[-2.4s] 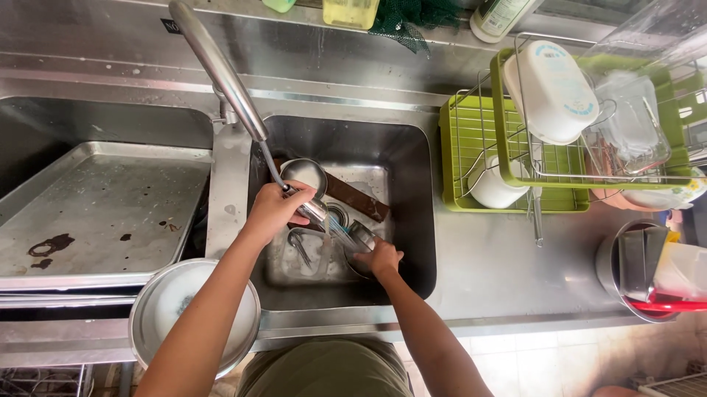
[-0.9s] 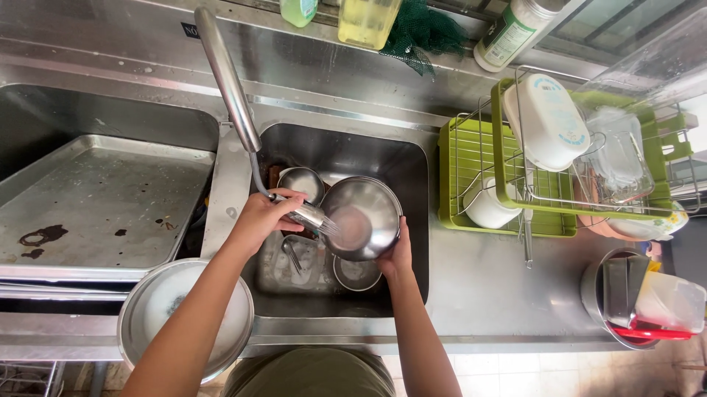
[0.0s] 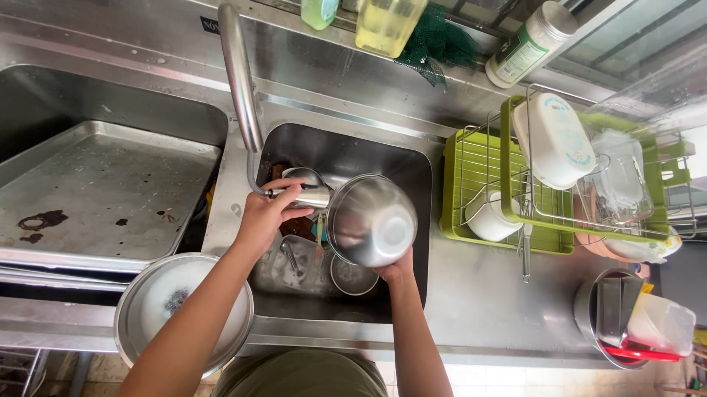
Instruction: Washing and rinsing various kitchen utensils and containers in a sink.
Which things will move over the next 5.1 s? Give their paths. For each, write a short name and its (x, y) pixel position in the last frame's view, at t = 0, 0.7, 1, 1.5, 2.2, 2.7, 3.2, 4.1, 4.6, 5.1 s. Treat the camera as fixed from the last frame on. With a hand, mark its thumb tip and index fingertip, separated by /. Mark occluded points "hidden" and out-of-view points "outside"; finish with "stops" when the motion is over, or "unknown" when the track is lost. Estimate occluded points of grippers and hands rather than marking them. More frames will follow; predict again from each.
pull-out faucet spray head: (308, 196) (320, 215) (309, 202) (324, 195) (322, 207) (301, 221) (286, 213) (278, 172) (262, 168) (262, 168)
large steel mixing bowl: (371, 221) (360, 221) (346, 221) (336, 220) (328, 221) (332, 215) (349, 219) (321, 202) (282, 187) (267, 183)
left hand: (297, 189)/(304, 188) (309, 195)/(317, 195) (297, 190)/(306, 190) (313, 188)/(319, 183) (312, 187)/(319, 186) (302, 198)/(301, 200) (289, 198)/(287, 199) (280, 151)/(256, 131) (281, 198)/(282, 186) (285, 208)/(289, 192)
right hand: (401, 223)/(380, 219) (398, 221)/(375, 218) (359, 237)/(361, 229) (363, 257)/(356, 249) (358, 250)/(351, 246) (352, 252)/(328, 242) (319, 271)/(328, 253) (348, 246)/(345, 237) (313, 232)/(304, 225) (307, 233)/(299, 228)

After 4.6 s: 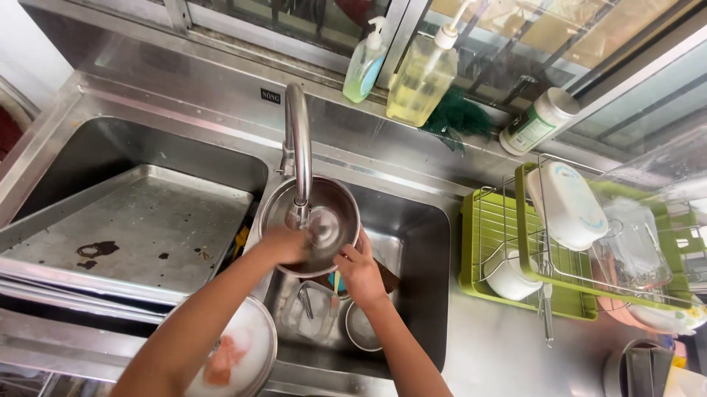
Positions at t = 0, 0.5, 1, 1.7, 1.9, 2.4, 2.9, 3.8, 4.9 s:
large steel mixing bowl: (310, 225) (298, 220) (309, 235) (329, 239) (338, 280) (485, 339) (541, 359) (529, 327) (529, 327)
long-handled metal utensil: (547, 300) (547, 300) (547, 300) (547, 300) (547, 300) (547, 300) (547, 300) (600, 384) (533, 337)
left hand: (308, 236)/(309, 224) (311, 244)/(316, 230) (318, 268)/(326, 243) (314, 252)/(308, 249) (319, 266)/(317, 258) (340, 297)/(341, 290) (346, 309)/(347, 302) (351, 322)/(351, 314) (333, 334)/(334, 323)
right hand: (337, 267)/(330, 260) (332, 268)/(325, 262) (345, 277)/(341, 272) (343, 277)/(353, 265) (369, 280)/(364, 283) (476, 378)/(485, 379) (516, 361)/(537, 370) outside (505, 375)/(543, 355)

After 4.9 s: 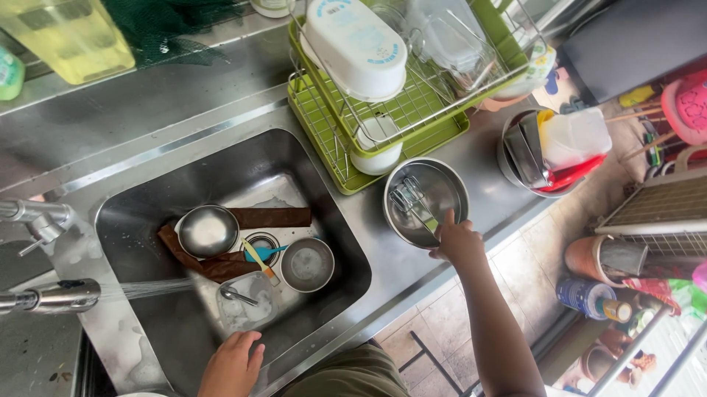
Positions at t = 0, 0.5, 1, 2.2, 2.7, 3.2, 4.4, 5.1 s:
pull-out faucet spray head: (66, 296) (66, 296) (66, 296) (95, 308) (140, 302) (160, 297) (140, 308) (165, 290)
white cup: (376, 147) (373, 146) (417, 190) (460, 195) stops
long-handled metal utensil: (424, 215) (523, 237) stops
metal spoons: (237, 294) (237, 294) (237, 294) (241, 297) (243, 297) (252, 299) (224, 277) (231, 293)
left hand: (261, 347)/(258, 333) (256, 349)/(253, 336) (268, 347)/(265, 335) (48, 295)/(33, 294) (106, 298)/(94, 296) (107, 296)/(91, 301) (84, 320)/(70, 325) (100, 311)/(93, 308)
right hand: (429, 253)/(450, 210) (357, 146)/(381, 103) (402, 202)/(433, 158) (256, 306)/(261, 303) (247, 303)/(252, 294) (243, 301)/(243, 300) (217, 273)/(212, 276) (222, 284)/(222, 285)

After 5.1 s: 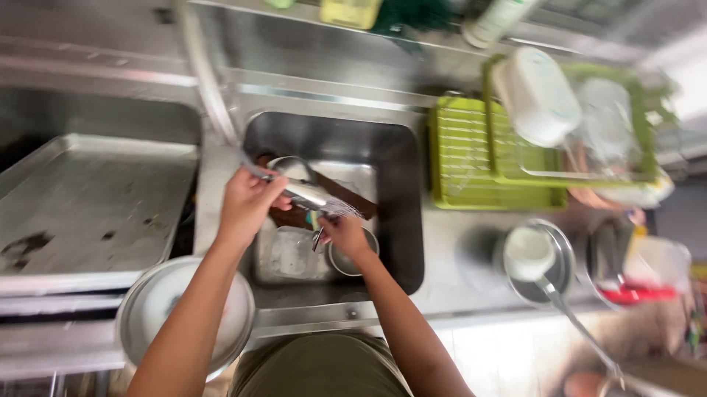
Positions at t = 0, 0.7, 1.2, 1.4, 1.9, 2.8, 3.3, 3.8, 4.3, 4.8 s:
pull-out faucet spray head: (306, 195) (280, 196) (277, 200) (272, 192) (276, 195) (295, 213) (298, 216) (286, 219) (299, 222) (296, 205)
clear square plastic container: (293, 253) (293, 253) (293, 253) (293, 253) (302, 252) (312, 241) (329, 227) (344, 207) (334, 201) (312, 228)
metal spoons: (323, 229) (605, 273) (559, 276) (558, 278) stops
left hand: (283, 182)/(275, 178) (268, 182)/(257, 181) (263, 185)/(253, 176) (261, 182)/(250, 175) (268, 186)/(261, 185) (279, 199)/(277, 198) (274, 204)/(274, 202) (269, 209)/(269, 207) (282, 208)/(281, 207) (285, 202)/(282, 200)
right hand: (326, 217)/(324, 218) (601, 263)/(600, 265) (560, 276)/(569, 267) (527, 244)/(534, 230) (311, 282)/(309, 272) (340, 224)/(341, 246) (369, 213)/(339, 220) (380, 210)/(352, 213) (327, 242)/(340, 241) (316, 263)/(331, 258)

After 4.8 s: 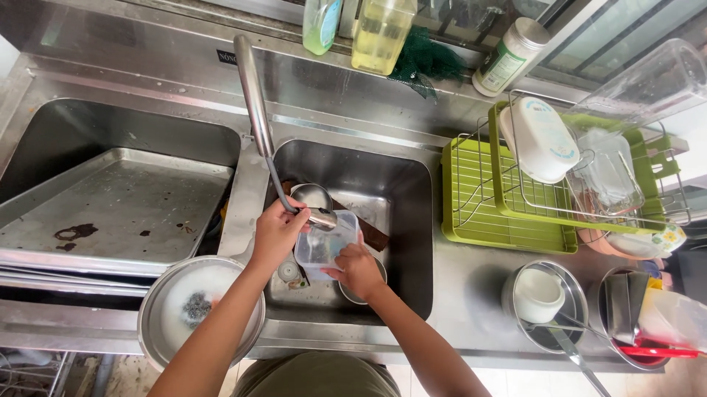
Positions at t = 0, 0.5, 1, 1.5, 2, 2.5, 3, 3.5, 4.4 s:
pull-out faucet spray head: (318, 217) (292, 225) (306, 237) (291, 228) (324, 231) (315, 239) (302, 233) (304, 232) (313, 219)
clear square plastic container: (327, 244) (338, 240) (335, 241) (346, 244) (340, 240) (324, 250) (402, 271) (498, 239) (508, 229)
left hand: (309, 213)/(306, 212) (295, 214)/(289, 210) (297, 220)/(294, 219) (287, 213)/(282, 211) (310, 216)/(307, 219) (303, 221)/(299, 219) (295, 216)/(291, 213) (296, 215)/(291, 213) (301, 224)/(297, 218)
right hand: (327, 275)/(342, 272) (336, 276)/(343, 274) (333, 270)/(341, 267) (379, 244)/(358, 245) (339, 274)/(345, 272) (321, 273)/(333, 272) (432, 281)/(410, 275) (524, 263)/(509, 252) (341, 297)/(343, 292)

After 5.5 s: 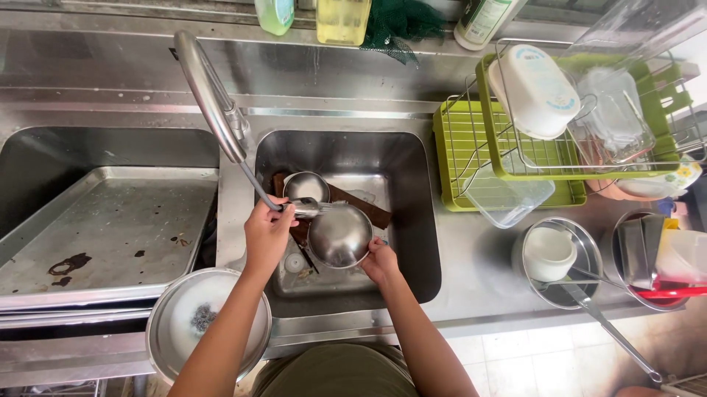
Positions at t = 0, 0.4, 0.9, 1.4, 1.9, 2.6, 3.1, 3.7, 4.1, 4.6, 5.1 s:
pull-out faucet spray head: (302, 210) (307, 230) (304, 232) (286, 202) (232, 176) (232, 176) (232, 176) (262, 170) (283, 177) (261, 189) (260, 198)
small steel bowl: (340, 235) (348, 222) (343, 217) (332, 223) (274, 188) (266, 197) (278, 190) (272, 205) (290, 201) (316, 190) (353, 192)
left hand: (292, 208)/(287, 205) (291, 213)/(286, 213) (292, 215)/(287, 214) (270, 183)/(266, 178) (270, 200)/(257, 187) (259, 197)/(259, 185) (245, 205)/(244, 183) (280, 171)/(279, 160) (283, 173)/(286, 163) (284, 202)/(277, 180) (262, 189)/(271, 183)
right hand: (371, 238)/(367, 234) (376, 230)/(364, 223) (359, 254)/(347, 251) (353, 257)/(344, 256) (296, 232)/(286, 220) (287, 215)/(302, 191) (325, 208)/(331, 177) (316, 218)/(314, 198) (326, 222)/(327, 195) (360, 208)/(350, 175) (377, 222)/(374, 186)

